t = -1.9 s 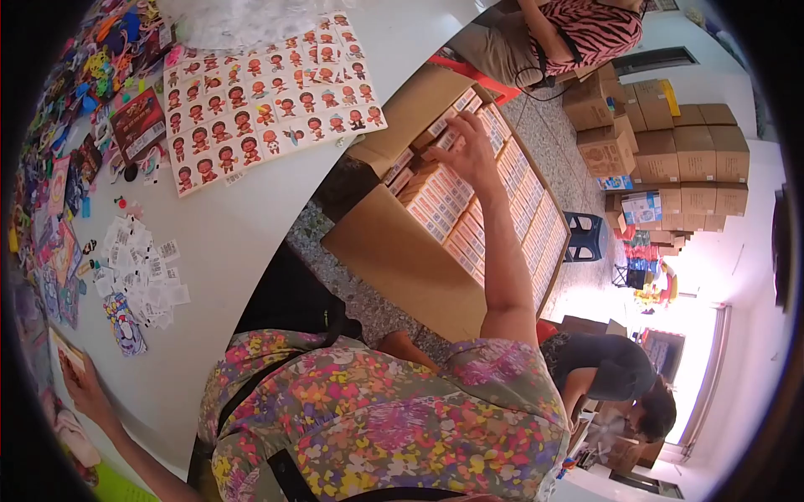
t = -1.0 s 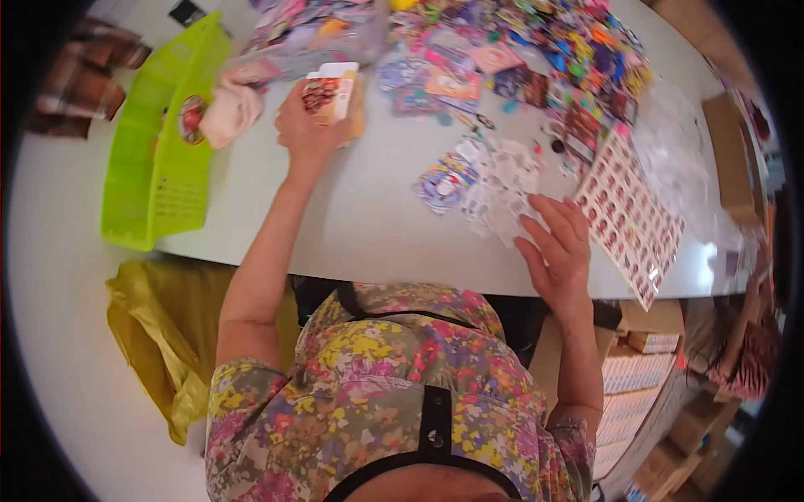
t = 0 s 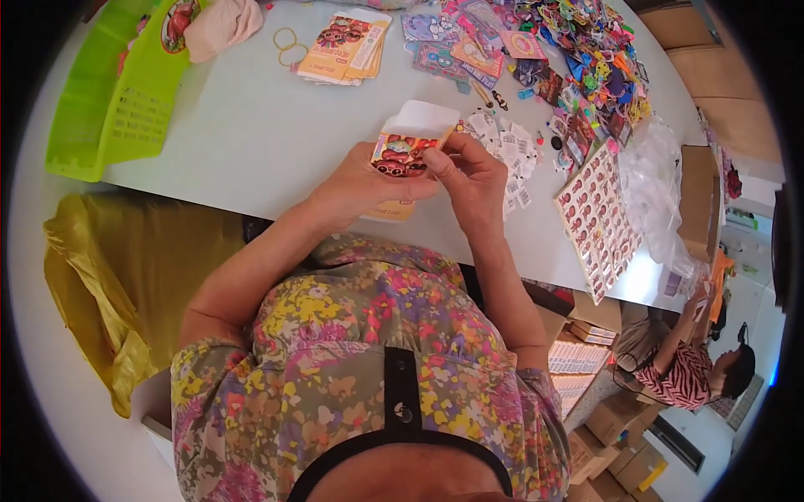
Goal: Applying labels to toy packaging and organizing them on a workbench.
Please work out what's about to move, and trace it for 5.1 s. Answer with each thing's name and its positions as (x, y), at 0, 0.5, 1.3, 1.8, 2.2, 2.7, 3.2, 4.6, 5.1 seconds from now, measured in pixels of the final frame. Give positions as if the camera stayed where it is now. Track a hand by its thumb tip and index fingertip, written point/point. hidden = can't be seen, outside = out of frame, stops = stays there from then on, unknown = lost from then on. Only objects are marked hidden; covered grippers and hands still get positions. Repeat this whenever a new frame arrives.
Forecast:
orange cartoon toy box: (404, 161) (411, 178) (409, 216) (415, 229) (431, 256) (432, 206) (366, 125) (361, 137) (364, 137)
small white barcode packet: hidden hidden hidden hidden hidden hidden hidden (508, 154) (494, 140)
left hand: (430, 189)/(431, 161) (406, 178)/(404, 165) (413, 169)/(414, 154) (417, 166)/(419, 164) (419, 223)/(430, 217) (443, 235)/(450, 150) (382, 159)/(352, 96) (370, 168)/(345, 109) (373, 167)/(344, 111)
right hand: (430, 151)/(430, 142) (435, 175)/(444, 188) (448, 201)/(440, 202) (460, 220)/(453, 212) (448, 255)/(452, 239) (486, 203)/(474, 193) (477, 120)/(488, 115) (509, 165)/(512, 152) (496, 142)/(496, 133)

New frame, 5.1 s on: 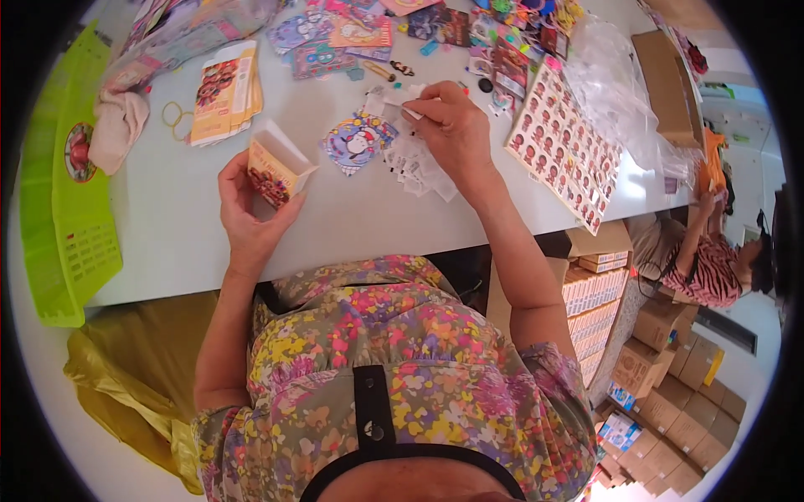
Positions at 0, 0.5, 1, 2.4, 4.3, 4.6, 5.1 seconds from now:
orange cartoon toy box: (276, 171) (315, 179) (287, 183) hidden (310, 167) (310, 168) (341, 162)
small white barcode packet: (411, 112) (359, 172) hidden hidden hidden hidden hidden
blue-purple cartoon card packet: (357, 141) (357, 141) (357, 141) (342, 158) (322, 158) (323, 157) (362, 141)
small clear bag with yellow trinket: hidden hidden hidden hidden (540, 112) (543, 112) (392, 131)
left hand: (297, 196)/(248, 155) (331, 201)/(295, 156) (315, 213)/(266, 169) unknown
right hand: (414, 114)/(411, 104) (360, 179)/(355, 169) (377, 154)/(368, 123) (358, 150)/(345, 134) (537, 119)/(540, 113) (547, 116)/(545, 115) (425, 135)/(426, 126)

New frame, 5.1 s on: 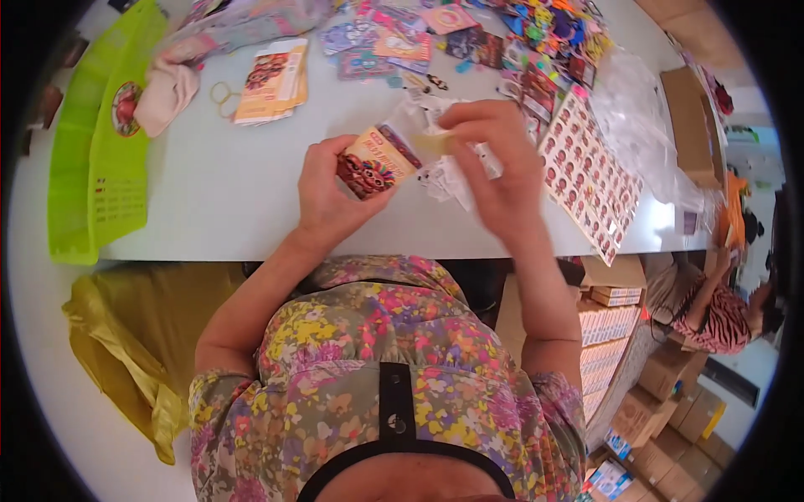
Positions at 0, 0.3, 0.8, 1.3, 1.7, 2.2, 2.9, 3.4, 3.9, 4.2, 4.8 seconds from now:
orange cartoon toy box: (377, 162) (354, 174) (281, 162) (288, 166) (304, 158) (309, 164) (330, 151) (332, 145) (341, 138) (335, 142) (337, 153)
blue-purple cartoon card packet: (400, 144) (357, 144) (291, 148) (297, 158) (318, 146) (316, 159) (336, 148) (343, 135) (357, 126) (352, 126) (343, 125)
small clear bag with yellow trinket: (430, 133) (374, 140) hidden hidden hidden hidden hidden hidden hidden hidden hidden
blue toy keychain: hidden hidden hidden hidden hidden hidden (466, 1) (467, 21) (398, 60) (347, 117) (346, 140)
purple cartoon card packet: (350, 35) (350, 35) (350, 35) (350, 35) (334, 53) (349, 41) (325, 54) stops
left hand: (385, 184)/(351, 141) (359, 193)/(328, 151) (306, 185)/(257, 156) (309, 191)/(259, 155) (322, 181)/(277, 147) (327, 184)/(278, 144) (348, 181)/(307, 133) (350, 169)/(310, 125) (356, 167)/(317, 121) (354, 162)/(316, 124) (353, 167)/(318, 129)
right hand: (459, 140)/(461, 132) (390, 146)/(386, 142) (299, 130)/(285, 119) (358, 63)/(374, 45) (353, 72)/(364, 55) (361, 61)/(375, 50) (466, 11)/(480, 11) (486, 20)/(486, 28) (415, 52)/(415, 46) (369, 106)/(359, 86) (359, 120)/(349, 109)

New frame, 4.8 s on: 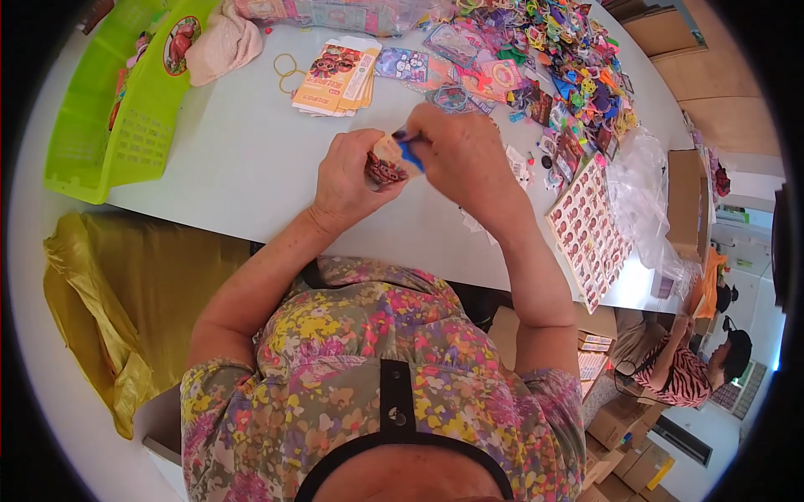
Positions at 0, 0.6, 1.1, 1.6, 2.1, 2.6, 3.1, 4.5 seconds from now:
orange cartoon toy box: (391, 161) (385, 154) (399, 156) (395, 228) (396, 237) (404, 245) (412, 242) (183, 138)
orange cartoon toy box: (335, 74) (335, 74) (335, 74) (335, 74) (335, 74) (335, 74) (335, 74) (325, 54)
blue-purple cartoon card packet: (401, 136) (393, 133) (410, 137) (410, 206) hidden hidden hidden hidden
left hand: (398, 177)/(382, 133) (399, 174)/(375, 130) (407, 182)/(379, 135) (394, 238)/(391, 205) (395, 224)/(395, 213) (400, 216)/(401, 210) (405, 257)/(410, 230) (307, 61)/(298, 55)
right hand: (425, 138)/(420, 126) (409, 150)/(403, 121) (422, 160)/(447, 131) (422, 222)/(434, 192) (426, 224)/(423, 206) (433, 223)/(429, 216) (436, 244)/(434, 229) (424, 223)/(423, 204)

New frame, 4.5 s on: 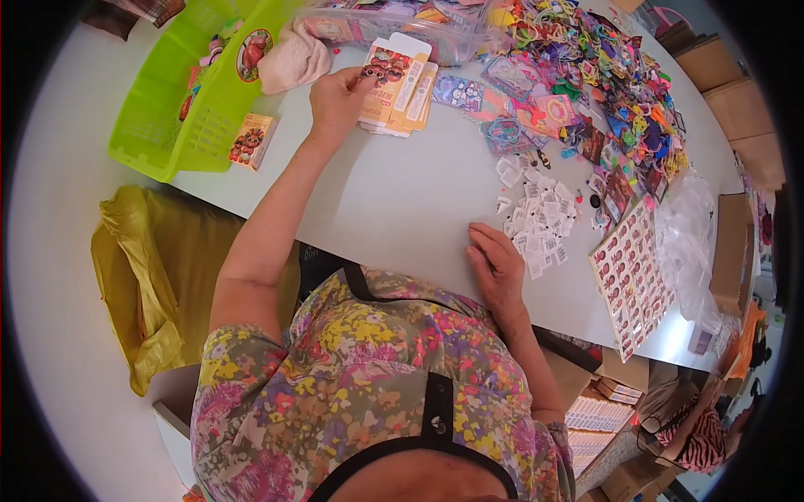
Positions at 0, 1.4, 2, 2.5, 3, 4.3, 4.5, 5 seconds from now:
orange cartoon toy box: (392, 80) (471, 251) (470, 276) (468, 286) (472, 286) (442, 171) (447, 177) (440, 176)
purple cartoon card packet: (457, 93) (457, 93) (457, 93) (457, 93) (457, 93) (457, 93) (456, 99) (502, 133)
left hand: (376, 85)/(367, 77) (462, 248)/(459, 196) (462, 245)/(461, 239) (471, 249)/(471, 239) (457, 264)/(459, 259) (447, 217)/(439, 158) (451, 221)/(442, 160) (457, 201)/(441, 146)
right hand: (472, 251)/(473, 233) (480, 245)/(490, 223) (495, 257)/(487, 248) (493, 263)/(488, 258) (487, 278)/(486, 266) (476, 93)/(482, 85) (460, 115)/(466, 96) (518, 156)/(517, 152)

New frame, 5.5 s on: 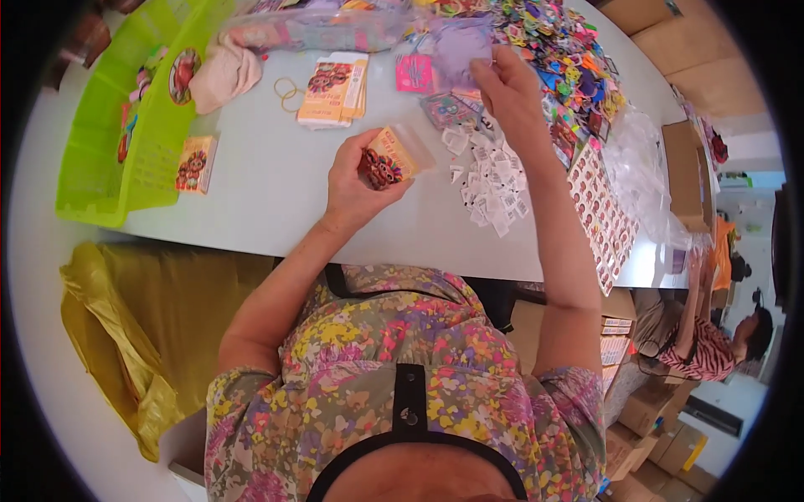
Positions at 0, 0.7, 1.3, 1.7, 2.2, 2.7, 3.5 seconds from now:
orange cartoon toy box: (391, 158) (398, 172) (387, 175) (386, 177) (386, 179) (401, 170) (395, 173)
purple cartoon card packet: (462, 53) (444, 167) (401, 167) (400, 169) (400, 171) (418, 160) (406, 148)
small white barcode packet: hidden hidden hidden (534, 134) (504, 129) (449, 122) (424, 170)
small blue and yellow trinket: hidden hidden hidden hidden hidden (429, 114) (410, 147)
left hand: (406, 180)/(378, 135) (406, 191)/(397, 143) (400, 201)/(371, 147) unknown
right hand: (473, 65)/(471, 74) (454, 153)/(457, 147) (524, 138)/(529, 135) (533, 136)/(537, 126) (510, 121)/(510, 111) (446, 127)/(432, 114) (428, 166)/(422, 153)

